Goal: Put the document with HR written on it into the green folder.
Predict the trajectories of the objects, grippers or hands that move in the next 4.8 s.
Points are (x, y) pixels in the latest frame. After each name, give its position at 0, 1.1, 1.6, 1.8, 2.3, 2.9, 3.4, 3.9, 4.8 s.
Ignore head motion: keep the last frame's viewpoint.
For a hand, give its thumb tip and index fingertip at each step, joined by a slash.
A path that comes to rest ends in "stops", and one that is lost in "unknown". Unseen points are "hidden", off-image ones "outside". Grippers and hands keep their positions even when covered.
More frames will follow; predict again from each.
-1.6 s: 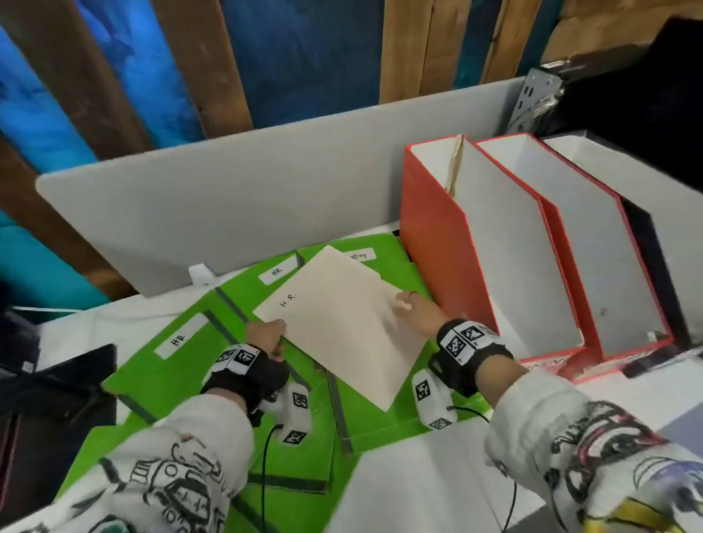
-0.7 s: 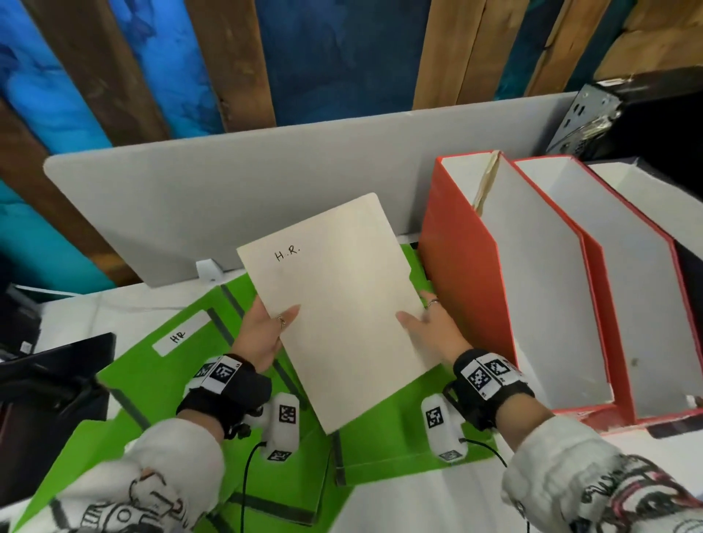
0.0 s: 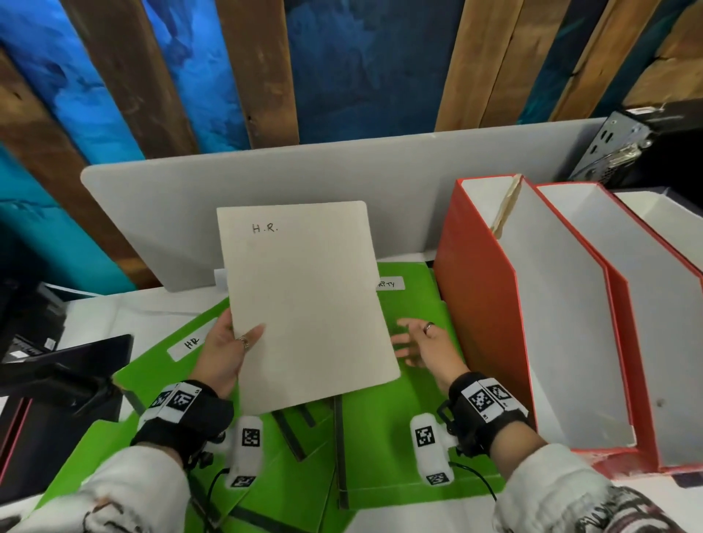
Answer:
beige H.R. document: (305, 303) (183, 314) (161, 312) (163, 310) (165, 316) (184, 328) (165, 331) (168, 326) (164, 261)
green HR folder: (268, 317) (268, 317) (235, 330) (223, 336) (197, 316) (133, 336) (160, 371) (177, 370) (169, 324)
left hand: (262, 325)/(258, 299) (140, 337)/(134, 319) (112, 339)/(108, 322) (110, 336)/(109, 318) (114, 342)/(112, 323) (154, 350)/(151, 314) (191, 351)/(194, 330) (210, 365)/(198, 342) (209, 325)/(208, 297)
right hand: (411, 323)/(395, 323) (300, 355)/(305, 337) (282, 375)/(288, 338) (295, 356)/(284, 316) (296, 338)/(300, 294) (258, 344)/(254, 297) (228, 393)/(223, 353) (258, 379)/(254, 346) (341, 307)/(362, 280)

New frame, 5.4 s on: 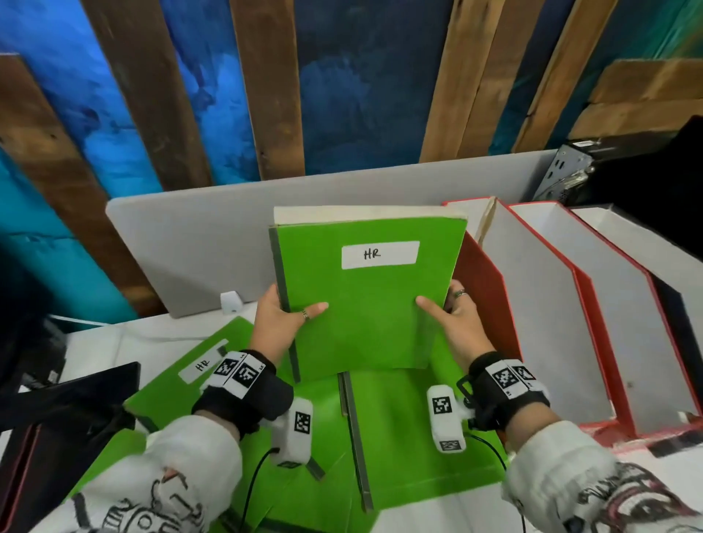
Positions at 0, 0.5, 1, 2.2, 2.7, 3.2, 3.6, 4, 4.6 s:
beige H.R. document: (362, 213) (372, 339) (380, 454) (373, 472) (375, 460) (366, 442) (329, 451) hidden hidden
green HR folder: (366, 297) (371, 310) (369, 351) (369, 370) (366, 359) (384, 333) (405, 272) (331, 196) hidden
green HR folder with torn corner: (181, 385) (181, 385) (212, 411) (200, 379) (98, 337) (227, 319) (317, 335) (331, 305) (327, 327)
left hand: (327, 307)/(309, 280) (327, 325)/(319, 305) (196, 382)/(197, 372) (174, 349)/(167, 320) (58, 304)/(42, 271) (154, 285)/(147, 257) (248, 302)/(242, 274) (269, 282)/(257, 256) (271, 324)/(270, 301)
right hand: (416, 297)/(424, 280) (414, 315)/(421, 289) (413, 317)/(409, 309) (412, 337)/(429, 325) (409, 322)/(419, 311) (404, 304)/(398, 290) (406, 303)/(398, 285) (397, 297)/(409, 266) (378, 329)/(388, 304)

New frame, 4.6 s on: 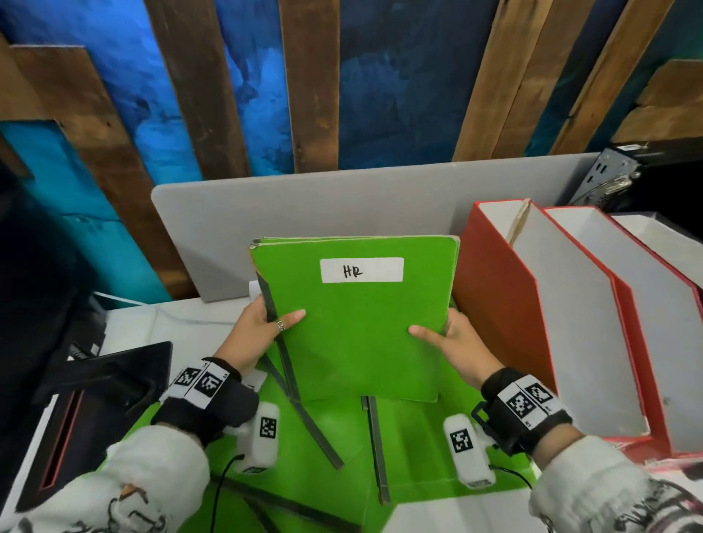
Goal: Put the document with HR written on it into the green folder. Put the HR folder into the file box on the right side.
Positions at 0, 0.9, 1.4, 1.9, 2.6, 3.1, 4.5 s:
green HR folder with torn corner: (357, 319) (337, 356) (326, 341) (390, 295) (568, 250) (694, 209) outside
left hand: (301, 313)/(300, 291) (284, 347)/(278, 320) (286, 347)/(282, 327) (348, 296)/(346, 269) (573, 245)/(591, 212) outside/(694, 159) (617, 302)/(587, 254)
right hand: (406, 325)/(415, 302) (388, 348)/(402, 316) (374, 344)/(401, 309) (459, 326)/(491, 289) outside outside outside

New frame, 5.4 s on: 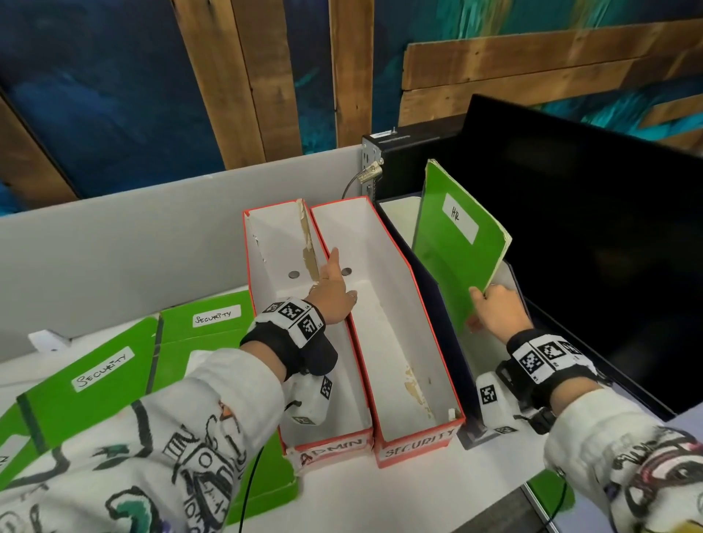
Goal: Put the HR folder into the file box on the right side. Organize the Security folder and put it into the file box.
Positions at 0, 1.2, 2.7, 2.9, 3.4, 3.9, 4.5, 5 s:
green HR folder with torn corner: (456, 242) (440, 221) stops
green folder with faint handwriting: (187, 360) (187, 360) (220, 423) (219, 425) (219, 422) (171, 375) outside (34, 401)
left hand: (353, 295)/(333, 252) (190, 272)/(172, 248) (159, 392)/(147, 386) (155, 401)/(140, 383) (157, 399)/(142, 392) (79, 386)/(86, 357) outside outside
right hand: (472, 289)/(476, 315) (441, 210)/(454, 197) (228, 426)/(259, 395) (229, 430)/(257, 396) (226, 433)/(254, 397) (217, 380)/(248, 344) (217, 405)/(207, 402) (194, 374)/(204, 354)

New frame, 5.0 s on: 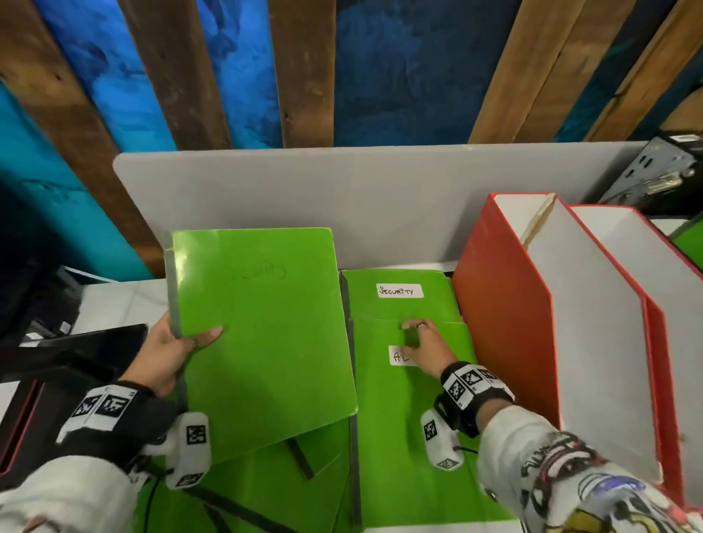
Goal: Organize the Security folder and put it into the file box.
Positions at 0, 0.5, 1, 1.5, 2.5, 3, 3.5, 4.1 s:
green folder with faint handwriting: (264, 339) (243, 322) (250, 321) (251, 323) (181, 178) (271, 385) hidden hidden
green Security folder with worn corner: (400, 295) (377, 298) (371, 300) (375, 306) (307, 203) (296, 238) (369, 304) (409, 358)
left hand: (219, 331)/(213, 303) (199, 321)/(189, 298) (208, 322)/(202, 302) (211, 321)/(207, 302) (182, 214)/(201, 214) (239, 272)/(232, 239) (312, 329)/(308, 286) (347, 375)/(326, 332)
right hand: (397, 350)/(400, 331) (359, 294)/(374, 277) (362, 313)/(362, 272) (375, 311)/(365, 274) (318, 98)/(317, 59) (383, 187)/(432, 120) (430, 343)/(433, 305) (440, 398)/(454, 358)

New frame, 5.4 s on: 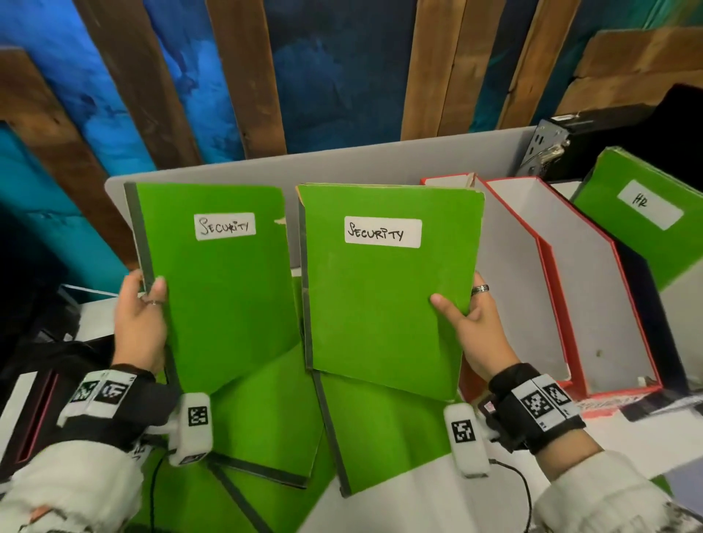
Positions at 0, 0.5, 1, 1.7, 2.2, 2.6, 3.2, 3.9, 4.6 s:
green Security folder with worn corner: (387, 288) (318, 255) (308, 290) (320, 326) (323, 316) (318, 313) (303, 306) (324, 286) (304, 298)
green Security folder: (218, 286) (177, 227) (279, 175) hidden hidden hidden hidden hidden hidden
green Security folder: (114, 516) (114, 516) (114, 516) (114, 516) (114, 516) (129, 517) (71, 519) outside outside
left hand: (159, 278)/(166, 269) (187, 236)/(201, 222) (246, 289)/(236, 254) (262, 315)/(259, 290) (119, 409)/(129, 413) (117, 475)/(93, 477) (102, 439)/(96, 446) (21, 312)/outside (133, 248)/(153, 234)
right hand: (432, 297)/(446, 263) (382, 261)/(390, 230) (367, 294)/(417, 241) (360, 332)/(370, 308) (355, 317)/(371, 299) (342, 313)/(375, 290) (331, 311)/(363, 304) (345, 293)/(367, 283) (348, 298)/(363, 261)

